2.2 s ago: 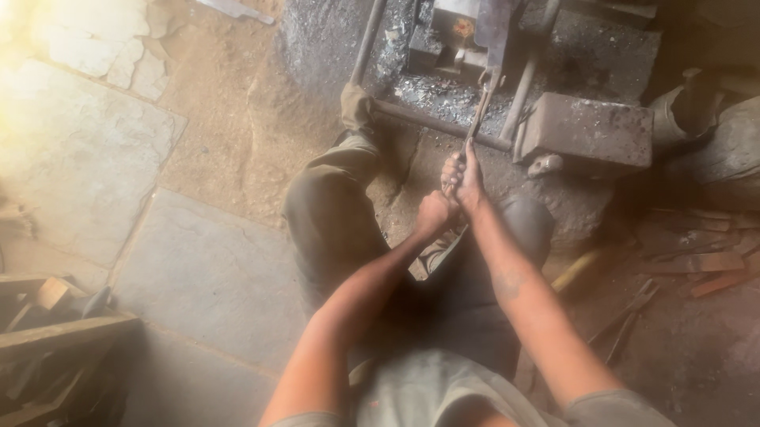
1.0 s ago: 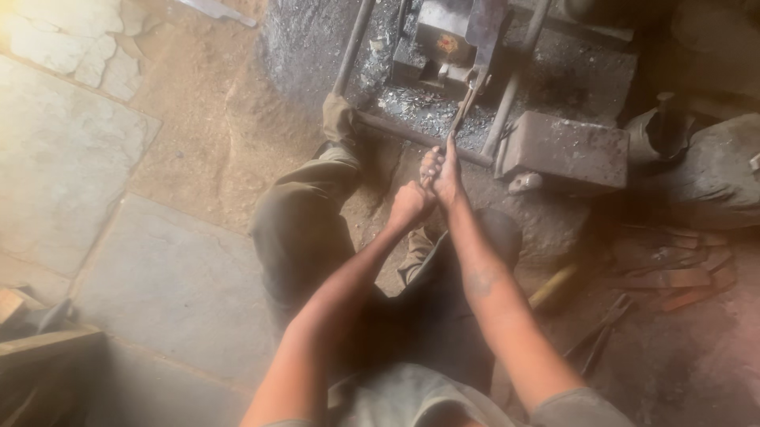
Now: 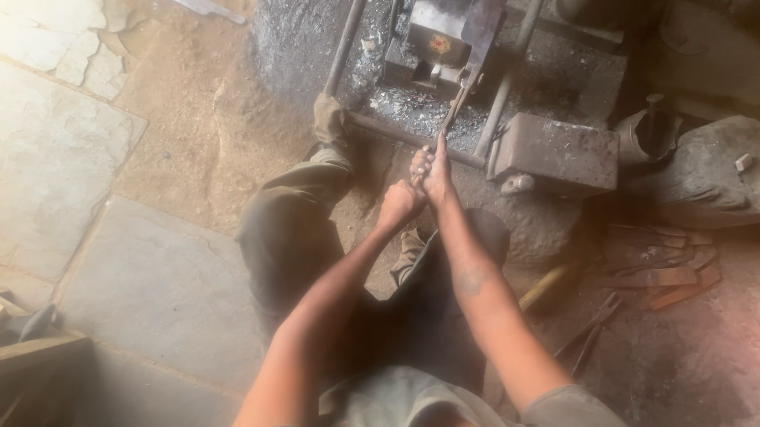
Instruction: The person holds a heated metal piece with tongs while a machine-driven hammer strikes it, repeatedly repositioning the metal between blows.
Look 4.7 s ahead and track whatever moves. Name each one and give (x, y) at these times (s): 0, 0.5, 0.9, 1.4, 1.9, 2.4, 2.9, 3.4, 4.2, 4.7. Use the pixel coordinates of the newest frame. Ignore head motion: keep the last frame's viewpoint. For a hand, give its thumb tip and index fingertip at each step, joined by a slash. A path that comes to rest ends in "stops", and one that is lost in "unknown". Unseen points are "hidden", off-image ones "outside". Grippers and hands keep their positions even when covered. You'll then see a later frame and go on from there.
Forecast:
long metal tongs: (444, 130) (446, 129) (449, 129) (444, 126) (444, 125) (452, 124) (451, 119) (461, 117) (458, 111) (462, 109)
left hand: (419, 179)/(414, 196) (423, 181)/(417, 197) (427, 180)/(420, 199) (424, 183)/(417, 202) (426, 179)/(422, 195) (431, 180)/(426, 196) (433, 174)/(429, 193) (444, 169)/(438, 188) (444, 165)/(438, 184) (446, 161)/(440, 180)
right hand: (446, 131)/(430, 151) (446, 130)/(431, 152) (449, 131)/(434, 153) (441, 132)/(427, 154) (446, 127)/(432, 149) (454, 127)/(437, 150) (451, 122)/(436, 145) (463, 117)/(448, 141) (462, 112)/(448, 137) (466, 110)/(450, 134)

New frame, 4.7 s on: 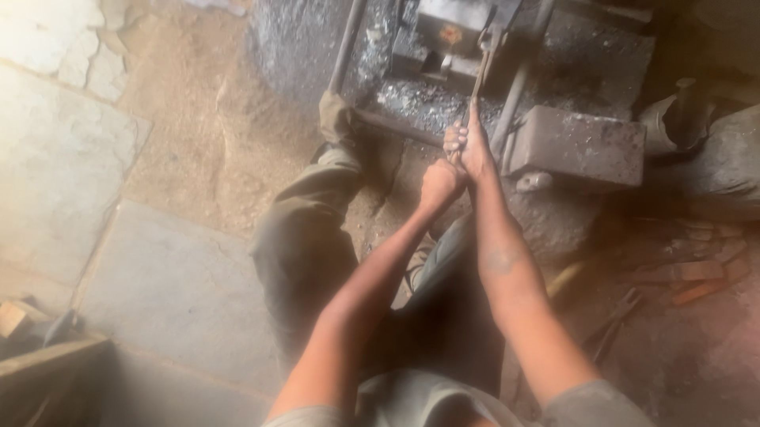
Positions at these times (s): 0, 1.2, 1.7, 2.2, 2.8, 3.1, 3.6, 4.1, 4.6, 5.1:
long metal tongs: (474, 100) (467, 94) (463, 96) (460, 115) (456, 142) (451, 147) (442, 154) (439, 156) stops
dark forged metal blade: (505, 11) outside outside outside (481, 18) (470, 25) (455, 26) (437, 31) (438, 28) (426, 30)
left hand: (459, 156)/(452, 175) (456, 150)/(451, 172) (453, 155)/(448, 178) (453, 174)/(452, 198) (454, 203)/(456, 228) (455, 213)/(454, 233) (452, 223)/(449, 237) (451, 220)/(447, 233) (454, 225)/(448, 233) (453, 219)/(447, 230)
right hand: (478, 100)/(462, 126) (470, 93)/(456, 120) (464, 97)/(451, 124) (463, 117)/(451, 146) (459, 141)/(450, 171) (455, 149)/(446, 179) (445, 158)/(440, 188) (441, 160)/(438, 191) stops

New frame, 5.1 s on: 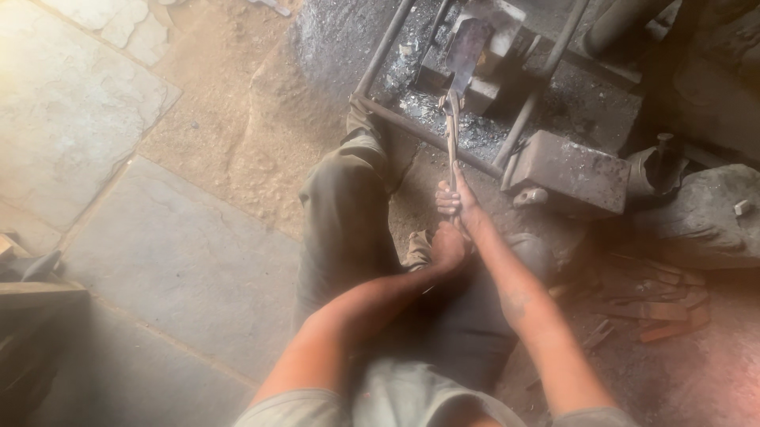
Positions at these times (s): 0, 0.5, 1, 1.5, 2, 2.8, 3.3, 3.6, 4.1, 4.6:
long metal tongs: (452, 160) (451, 156) (470, 153) (499, 163) (468, 135) (451, 84) (448, 98) (435, 111) (429, 130) (423, 150)
dark forged metal blade: (468, 50) (467, 47) (492, 49) (554, 54) (502, 25) outside (485, 1) (475, 7) (468, 29) (465, 48)
left hand: (460, 221)/(452, 233) (459, 220)/(450, 232) (470, 211)/(465, 226) (482, 228)/(474, 232) (461, 190)/(448, 196) (440, 130)/(434, 145) (437, 148)/(429, 160) (421, 160)/(417, 175) (411, 180)/(406, 195) (403, 204)/(399, 220)
right hand: (456, 162)/(452, 189) (455, 159)/(451, 188) (473, 160)/(464, 178) (481, 167)/(481, 180) (465, 136)/(456, 154) (450, 88)/(444, 105) (429, 107)/(439, 123) (414, 125)/(425, 137) (406, 143)/(416, 153) (400, 163)/(411, 175)

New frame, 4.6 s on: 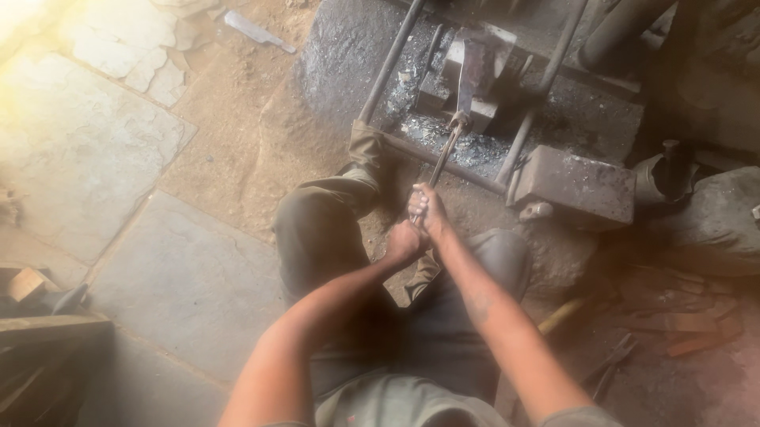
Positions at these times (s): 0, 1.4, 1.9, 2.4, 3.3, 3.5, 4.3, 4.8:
long metal tongs: (437, 171) (446, 156) (442, 167) (446, 154) (441, 154) (438, 160) stops
dark forged metal blade: (473, 71) (491, 65) (493, 72) (492, 65) (484, 68) (485, 70) (473, 77) (470, 69)
left hand: (419, 225)/(416, 240) (421, 204)/(415, 222) (419, 211)/(413, 230) (418, 203)/(413, 217) (417, 208)/(410, 227) (406, 217)/(402, 234) (403, 222)/(399, 239) (408, 218)/(404, 232)
right hand: (415, 184)/(426, 195) (418, 173)/(426, 179) (417, 178)/(425, 186) (420, 169)/(426, 178) (435, 163)/(424, 180) (425, 168)/(420, 189) (411, 171)/(412, 189) (414, 163)/(416, 183)

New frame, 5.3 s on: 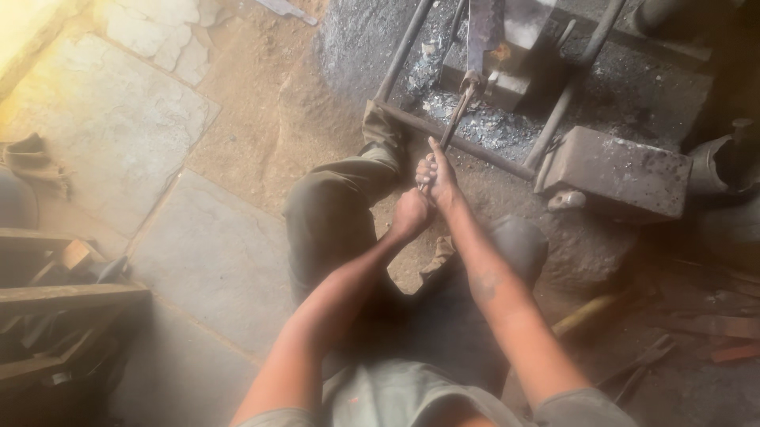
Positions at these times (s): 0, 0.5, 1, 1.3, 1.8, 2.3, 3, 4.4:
long metal tongs: (449, 133) (448, 131) (454, 120) (459, 110) (466, 99) (467, 87) (469, 81) (449, 114)
dark forged metal blade: (483, 30) (480, 27) (486, 20) (493, 11) outside outside outside (497, 8)
left hand: (427, 192)/(424, 209) (430, 183)/(428, 203) (440, 171)/(437, 189) (444, 163)/(442, 182) (455, 161)/(449, 169) (451, 137)/(447, 155) (450, 135)/(444, 150) (424, 170)/(421, 182)
right hand: (432, 138)/(435, 159) (435, 134)/(438, 154) (442, 123)/(445, 144) (447, 116)/(448, 134) (455, 103)/(456, 122) (452, 90)/(455, 110) (453, 83)/(454, 103) (432, 117)/(434, 135)

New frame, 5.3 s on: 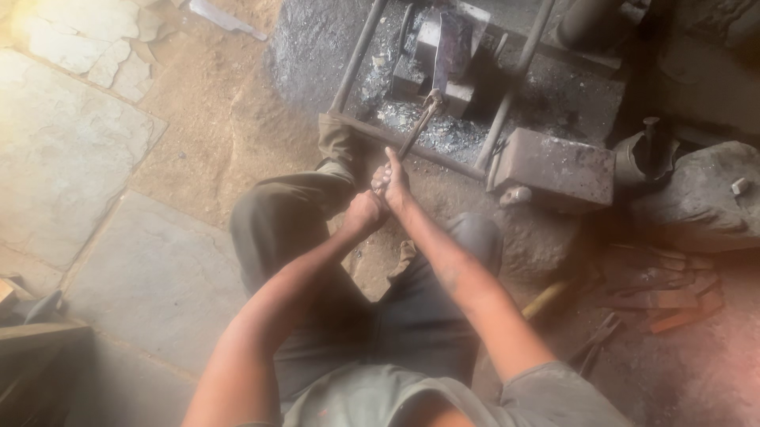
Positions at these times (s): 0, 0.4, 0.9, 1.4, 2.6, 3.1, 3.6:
long metal tongs: (407, 145) (412, 154) (415, 160) (471, 192) (444, 205) (451, 201) (452, 186)
dark forged metal blade: (451, 47) (453, 58) (462, 66) (545, 120) (537, 155) (543, 143) (532, 132)
left hand: (381, 194)/(377, 211) (386, 204)/(382, 217) (391, 209)/(387, 221) (426, 240)/(419, 241) (401, 177)/(395, 173) (387, 129)/(381, 133) (390, 126)/(386, 123)
right hand: (388, 149)/(391, 166) (392, 157)/(394, 174) (398, 162)/(401, 179) (446, 188)/(448, 200) (437, 190)/(435, 203) (437, 188)/(435, 200) (436, 178)/(434, 191)

